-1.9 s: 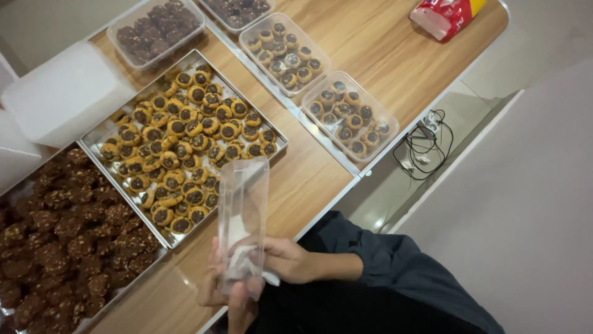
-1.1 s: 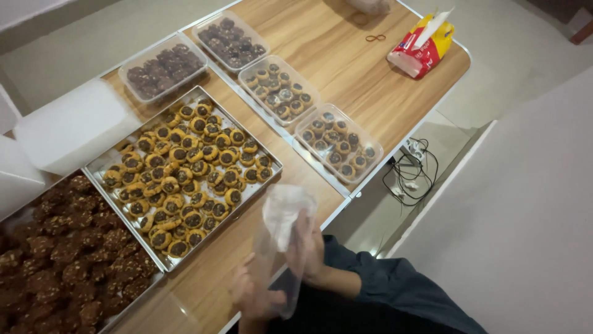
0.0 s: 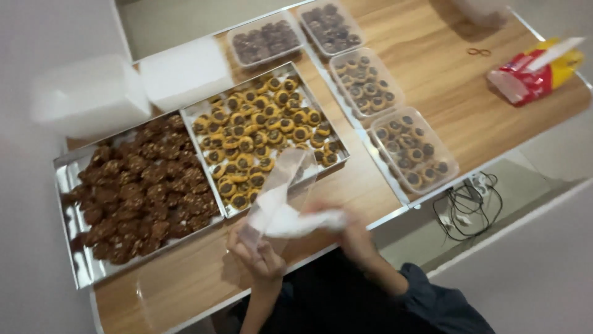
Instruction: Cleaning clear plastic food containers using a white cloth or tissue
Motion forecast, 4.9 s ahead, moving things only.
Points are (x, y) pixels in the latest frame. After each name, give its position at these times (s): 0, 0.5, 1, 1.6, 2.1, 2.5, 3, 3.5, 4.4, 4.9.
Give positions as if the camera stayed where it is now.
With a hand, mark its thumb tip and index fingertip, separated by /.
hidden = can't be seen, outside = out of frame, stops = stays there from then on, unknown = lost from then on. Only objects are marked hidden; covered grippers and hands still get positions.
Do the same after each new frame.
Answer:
empty clear plastic container: (278, 199) (295, 205) (318, 217) (316, 218) (317, 221) (313, 217) (326, 203) (319, 203) (301, 205) (308, 212)
white tissue: (292, 219) (335, 182) (336, 185) (307, 219) (333, 196) (333, 218) (338, 196) (328, 222) (339, 189) (347, 191)
left hand: (260, 243)/(238, 226) (282, 240)/(264, 222) (314, 264)/(304, 243) (320, 249)/(339, 249) (338, 261)/(347, 257) (328, 253)/(337, 253) (334, 275)/(298, 233) (293, 234)/(282, 222) (301, 244)/(277, 243) (304, 255)/(280, 255)
right hand: (333, 219)/(320, 213) (330, 214)/(333, 191) (313, 203)/(309, 200) (314, 235)/(308, 238) (345, 202)/(328, 190) (343, 235)/(332, 225) (358, 207)/(342, 197) (353, 215)/(337, 216) (327, 236)/(325, 205) (332, 240)/(338, 199)

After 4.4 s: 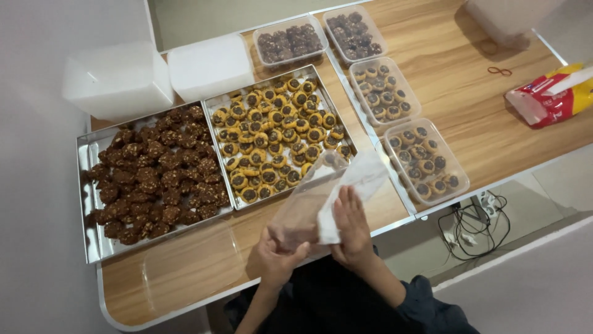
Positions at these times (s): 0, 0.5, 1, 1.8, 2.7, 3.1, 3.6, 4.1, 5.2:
empty clear plastic container: (310, 204) (317, 211) (321, 218) (323, 212) (327, 204) (325, 200) (317, 198) (313, 196) (322, 197)
white tissue: (350, 190) (359, 193) (344, 186) (344, 197) (401, 190) (310, 207) (326, 195) (340, 235) (318, 224)
left hand: (307, 242)/(284, 239) (309, 253)/(286, 251) (310, 259)/(290, 261) (331, 251)/(325, 260) (290, 225)/(285, 201) (294, 228)/(288, 200) (287, 229)/(276, 207) (279, 236)/(268, 211) (304, 248)/(285, 209)
right hand: (335, 235)/(336, 205) (340, 239)/(349, 200) (348, 209)/(341, 183) (381, 203)/(344, 191) (382, 220)/(400, 207) (308, 247)/(298, 224) (337, 223)/(323, 201) (354, 243)/(338, 234) (327, 226)/(308, 226)

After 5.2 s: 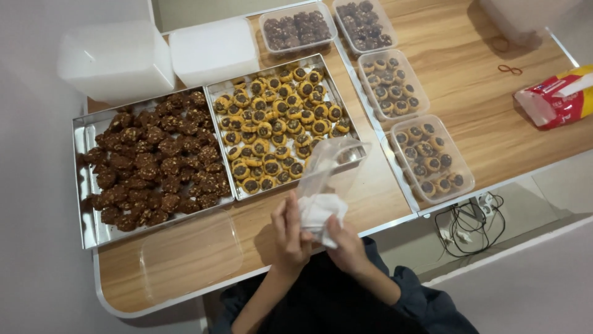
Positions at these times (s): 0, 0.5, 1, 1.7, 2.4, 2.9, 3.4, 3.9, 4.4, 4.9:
empty clear plastic container: (329, 188) (338, 192) (328, 192) (324, 190) (329, 196) (323, 192) (338, 198) (324, 192) (313, 189) (310, 190)
white tissue: (322, 215) (358, 183) (420, 198) (331, 185) (348, 173) (320, 222) (342, 182) (316, 208) (301, 190) (309, 213)
left hand: (308, 239)/(290, 199) (293, 224)/(306, 208) (291, 217)/(287, 188) (289, 218)/(289, 193) (295, 228)/(292, 206) (283, 219)/(279, 195) (296, 230)/(298, 202) (284, 218)/(280, 194) (284, 228)/(275, 200) (274, 226)/(263, 204)
right hand: (331, 218)/(311, 217) (381, 178)/(353, 163) (385, 218)/(414, 221) (327, 210)/(330, 182) (337, 194)/(346, 167) (320, 247)/(311, 223) (320, 214)/(337, 181) (334, 224)/(323, 212) (300, 234)/(288, 206) (318, 236)/(306, 211)

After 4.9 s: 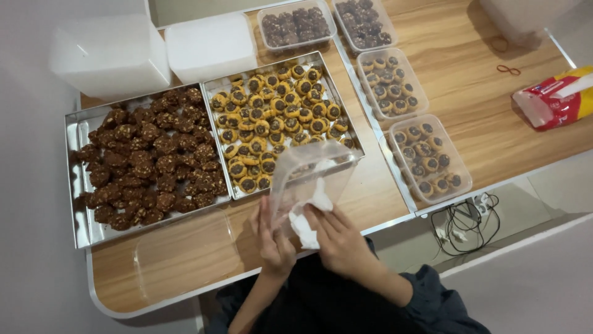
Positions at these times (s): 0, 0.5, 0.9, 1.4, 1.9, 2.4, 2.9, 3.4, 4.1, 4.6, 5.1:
empty clear plastic container: (310, 188) (319, 187) (332, 198) (328, 194) (305, 188) (301, 190) (321, 193) (330, 196) (332, 205) (328, 205) (315, 191)
white tissue: (310, 212) (316, 213) (353, 189) (339, 183) (313, 186) (307, 225) (341, 201) (319, 215) (322, 207) (321, 208) (349, 230)
left hand: (274, 225)/(263, 203) (309, 245)/(291, 202) (294, 227)/(304, 213) (284, 224)/(295, 200) (269, 215)/(269, 196) (255, 216)/(254, 194) (270, 220)/(267, 199) (284, 223)/(280, 201) (286, 227)/(291, 196) (280, 226)/(286, 196) (270, 221)/(269, 190)
right hand: (319, 236)/(307, 210) (331, 209)/(303, 212) (382, 182)/(353, 167) (329, 216)/(326, 190) (320, 208)/(311, 182) (317, 254)/(300, 231) (364, 208)/(345, 200) (343, 200)/(314, 196) (352, 191)/(318, 192) (357, 194)/(322, 189) (361, 248)/(356, 226)

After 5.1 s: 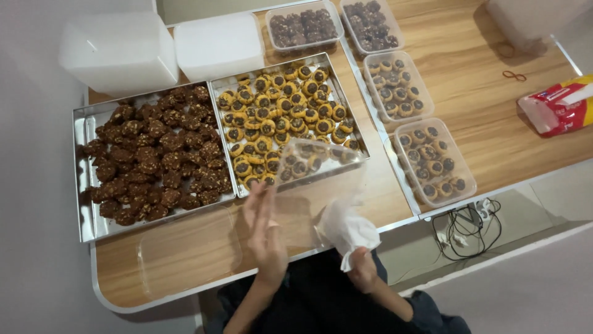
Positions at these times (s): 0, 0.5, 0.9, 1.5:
empty clear plastic container: (317, 193) (318, 208) (326, 219) (331, 215)
white tissue: (349, 233) (464, 170) (508, 144) (496, 161)
left hand: (271, 221)/(272, 190) (281, 209)/(286, 193) (294, 208)/(298, 207) (298, 202)/(298, 199)
right hand: (361, 251)/(356, 229) (500, 190)/(486, 163) (534, 164)/(526, 146) (517, 194)/(543, 203)

